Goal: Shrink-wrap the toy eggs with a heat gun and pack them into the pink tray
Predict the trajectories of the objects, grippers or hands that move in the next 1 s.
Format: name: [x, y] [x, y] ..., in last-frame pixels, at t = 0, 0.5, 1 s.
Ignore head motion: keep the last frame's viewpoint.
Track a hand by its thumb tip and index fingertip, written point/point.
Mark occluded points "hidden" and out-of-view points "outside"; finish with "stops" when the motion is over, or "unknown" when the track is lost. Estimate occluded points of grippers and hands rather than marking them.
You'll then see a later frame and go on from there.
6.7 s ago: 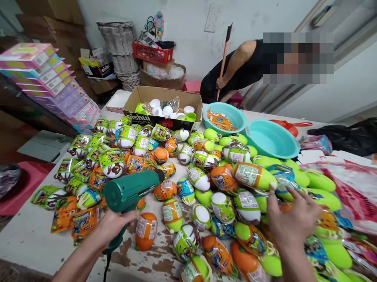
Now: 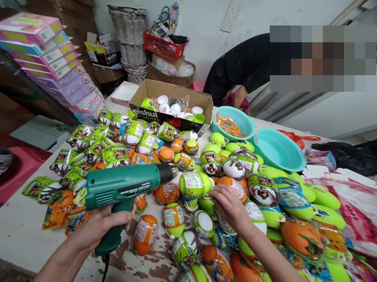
green heat gun: [123, 187] [134, 202] [128, 205]
green egg with green wrapper: [195, 184] [207, 188] [201, 193]
left hand: [131, 215]/[130, 218] [144, 228]/[141, 234] [143, 224]/[140, 228]
right hand: [213, 198]/[208, 195] [220, 207]/[218, 201] [215, 206]/[214, 202]

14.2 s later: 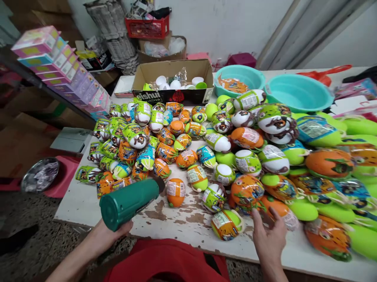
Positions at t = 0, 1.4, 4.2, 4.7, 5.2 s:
green heat gun: [130, 203] hidden [99, 193] [107, 192] [117, 192]
white egg with green wrapper: hidden [161, 167] hidden [312, 143] [312, 143]
green egg with blue wrapper: [145, 159] hidden [150, 156] [169, 163] [178, 182]
right hand: [253, 209]/[270, 206] [177, 156]/[173, 152] [161, 159]/[160, 154] [177, 170]/[181, 167] [195, 176]/[193, 172]

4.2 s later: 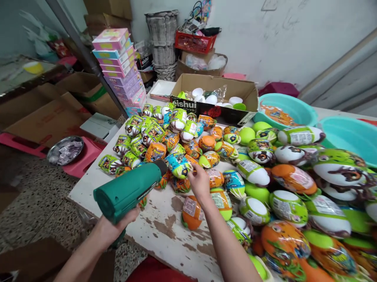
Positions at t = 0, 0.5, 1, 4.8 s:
green heat gun: [128, 192] [139, 195] [151, 198] hidden
green egg with blue wrapper: [178, 165] [201, 180] [209, 205] [235, 192]
right hand: [189, 172]/[187, 166] [209, 191]/[211, 188] [230, 206]/[227, 199] [207, 205]/[208, 201]

